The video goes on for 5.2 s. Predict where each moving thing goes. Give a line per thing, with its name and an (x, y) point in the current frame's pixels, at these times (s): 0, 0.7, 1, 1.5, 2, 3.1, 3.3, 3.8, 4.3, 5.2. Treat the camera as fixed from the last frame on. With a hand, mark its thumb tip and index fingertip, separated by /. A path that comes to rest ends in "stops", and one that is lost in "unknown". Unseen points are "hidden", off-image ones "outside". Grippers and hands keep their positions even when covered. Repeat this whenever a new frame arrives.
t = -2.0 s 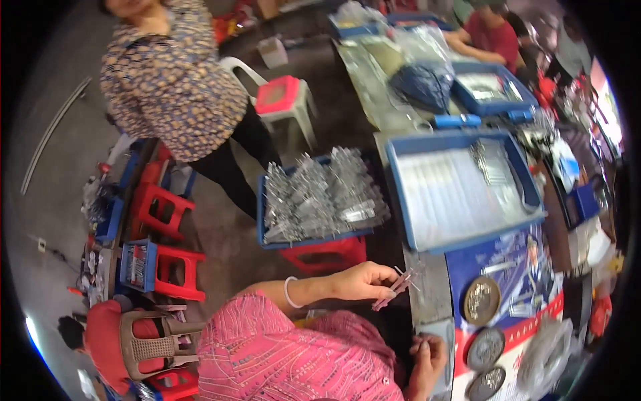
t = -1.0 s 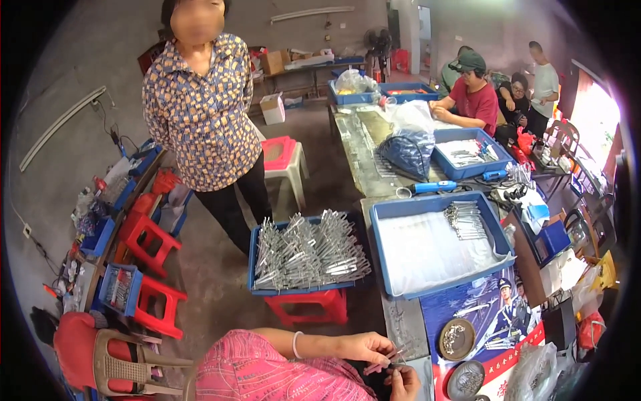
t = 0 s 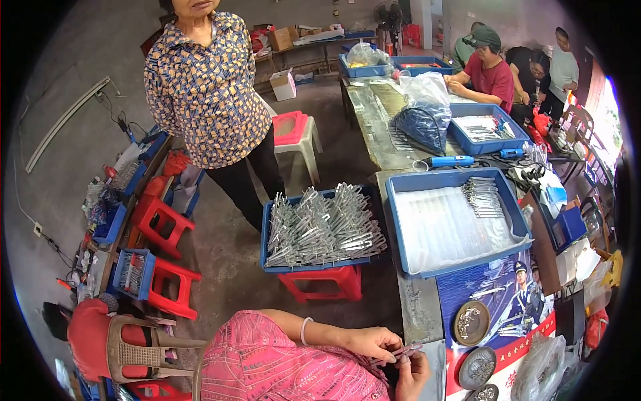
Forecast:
bunch of slotted metal strips: (400, 353) (356, 239) (320, 188) (338, 199) hidden hidden hidden hidden hidden hidden
small metal fitting: hidden hidden hidden hidden hidden hidden (412, 370) (429, 385) (426, 378) (425, 363)
left hand: (393, 361)/(395, 360) (354, 252)/(358, 248) (322, 196)/(323, 187) (340, 203)/(343, 196) (338, 214)/(339, 211) (390, 334)/(394, 333) (407, 370)/(408, 370) (419, 385)/(420, 386) (421, 374)/(425, 376) (422, 364)/(426, 367)

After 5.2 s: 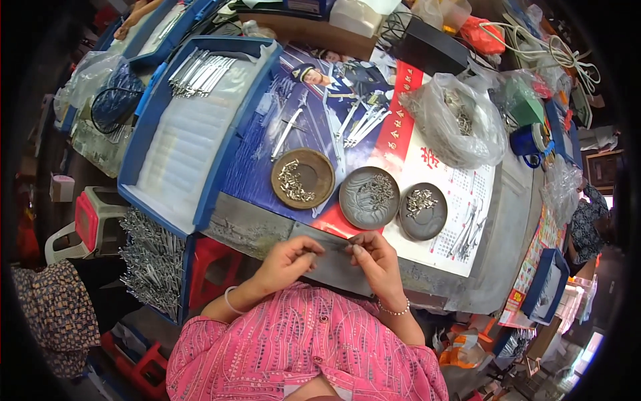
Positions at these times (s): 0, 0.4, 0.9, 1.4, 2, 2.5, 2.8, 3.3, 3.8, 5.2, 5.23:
small metal fitting: (314, 255) (290, 227) (277, 212) (282, 225) (308, 230) (356, 238) (370, 241) (373, 241) (359, 235) stops
left hand: (313, 259)/(321, 255) (285, 229)/(290, 222) (272, 213)/(277, 207) (276, 227)/(280, 221) (303, 232)/(309, 224) (350, 242)/(356, 234) (357, 245)/(363, 237) (361, 249)/(367, 243) (351, 241)/(356, 240) (351, 239)/(357, 232) (351, 239)/(357, 233)
right hand: (356, 250)/(355, 244) (364, 243)/(365, 238) (372, 212)/(376, 207) (344, 162)/(346, 159) (352, 206)/(360, 199) (361, 242)/(363, 228) (371, 242)/(375, 230) (376, 244)/(379, 236) (364, 240)/(367, 231) (362, 246)/(369, 233) (361, 246)/(369, 232)

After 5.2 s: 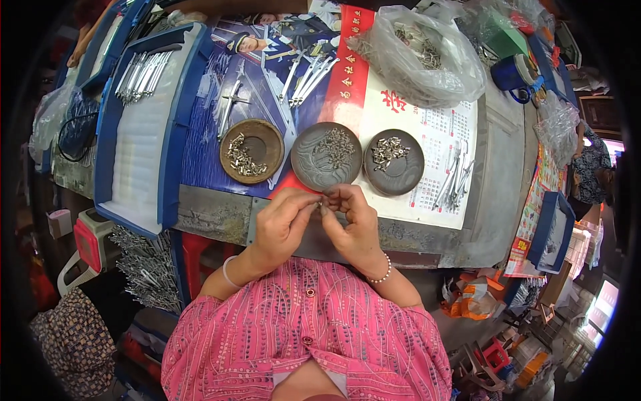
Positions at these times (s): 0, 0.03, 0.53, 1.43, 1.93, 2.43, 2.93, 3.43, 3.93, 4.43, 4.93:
small metal fitting: (322, 202) (322, 202) (319, 204) (332, 193) (347, 213) (345, 220) (344, 222) (336, 218) (347, 203) (334, 211) (324, 215)
left hand: (310, 206)/(314, 198) (309, 205)/(314, 198) (308, 207)/(313, 198) (301, 208)/(300, 199) (297, 180)/(297, 173) (304, 162)/(305, 156) (317, 183)/(322, 170) (334, 223)/(337, 214) (336, 206)/(339, 200) (324, 211)/(327, 200) (317, 220)/(321, 207)
right hand: (326, 211)/(331, 194) (326, 211)/(331, 194) (325, 210)/(330, 194) (335, 202)/(338, 187) (349, 219)/(353, 210) (347, 227)/(350, 217) (347, 224)/(350, 217) (343, 217)/(338, 214) (357, 202)/(355, 200) (345, 211)/(345, 204) (331, 216)/(330, 210)

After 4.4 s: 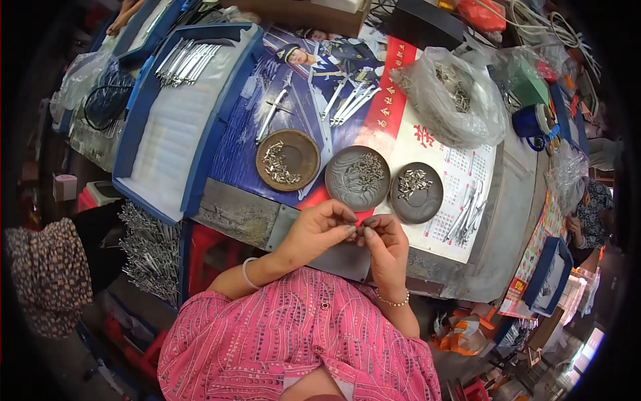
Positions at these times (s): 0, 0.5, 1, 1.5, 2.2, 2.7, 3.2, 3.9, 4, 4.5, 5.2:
small metal fitting: (359, 229) (348, 231) (321, 231) (301, 224) (305, 230) (305, 231) (299, 228) (294, 233) (295, 233) (282, 226) (282, 222)
left hand: (349, 228)/(354, 218) (341, 235)/(347, 223) (316, 233)/(318, 223) (299, 228)/(298, 220) (300, 235)/(307, 224) (300, 237)/(305, 224) (293, 232)/(298, 222) (287, 236)/(290, 228) (287, 236)/(290, 229) (278, 231)/(276, 225) (280, 227)/(283, 221)
right hand: (369, 231)/(369, 224) (355, 233)/(354, 227) (338, 234)/(339, 228) (325, 211)/(326, 207) (321, 211)/(322, 206) (321, 213)/(321, 208) (321, 210)/(320, 205) (316, 171)/(319, 164) (316, 169)/(319, 162) (308, 150)/(309, 144) (292, 157)/(295, 151)

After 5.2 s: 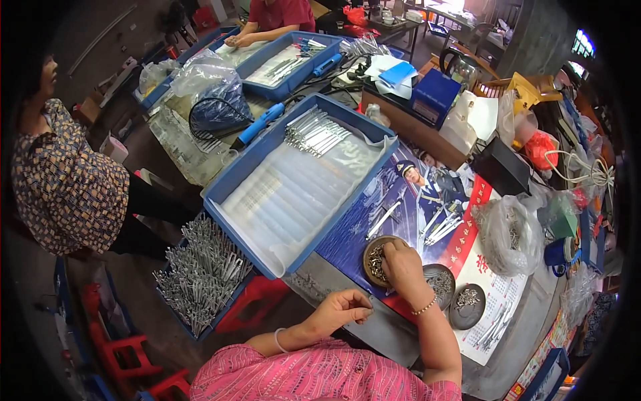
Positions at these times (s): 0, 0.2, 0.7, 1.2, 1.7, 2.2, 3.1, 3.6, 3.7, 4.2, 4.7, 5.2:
small metal fitting: (371, 309) (370, 309) (374, 310) (382, 315) (386, 316) (393, 318) (401, 322) (403, 324) (403, 324) (407, 323) (402, 330) (405, 331)
small silver pin: hidden hidden (396, 264) (399, 304) (407, 304) (409, 309) (408, 326) (409, 327) (410, 326) (415, 327) (422, 334) (431, 342)
left hand: (368, 312)/(370, 308) (368, 312)/(369, 309) (369, 313)/(371, 309) (376, 318)/(378, 313) (385, 316)/(383, 310) (391, 319)/(389, 311) (392, 316)/(395, 313) (396, 319)/(399, 317) (396, 318)/(399, 317) (400, 316)/(403, 315) (402, 328)/(400, 327) (401, 328)/(401, 327)
right hand: (386, 258)/(390, 254) (388, 259)/(394, 255) (402, 268)/(405, 263) (402, 305)/(407, 299) (408, 308)/(412, 307) (409, 314)/(414, 311) (408, 328)/(413, 325) (403, 330)/(412, 330) (403, 330)/(412, 329) (410, 328)/(417, 326) (533, 360)/(525, 355) (516, 398)/(516, 392)

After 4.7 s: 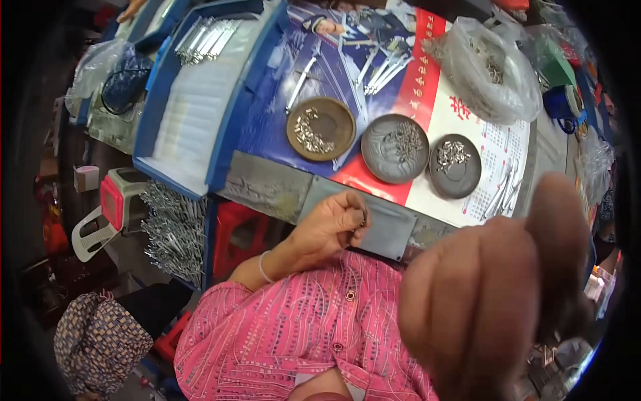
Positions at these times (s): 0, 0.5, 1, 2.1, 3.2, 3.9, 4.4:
small metal fitting: (364, 216) (366, 215) (342, 205) (367, 214) (388, 211) (383, 213) (383, 218)
small silver pin: (383, 217) (390, 229) (400, 245) (373, 216) hidden hidden hidden
left hand: (361, 212)/(361, 212) (357, 213)/(360, 211) (344, 205)/(351, 200) (355, 204)/(364, 204) (378, 217)/(385, 208) (377, 216)/(381, 209) (377, 225)/(381, 211)
right hand: (563, 270)/(550, 260) (540, 327)/(540, 317) (395, 267)/(414, 258) (360, 219)/(377, 214) (387, 216)/(391, 209) (390, 213)/(378, 203) (387, 215)/(376, 215)

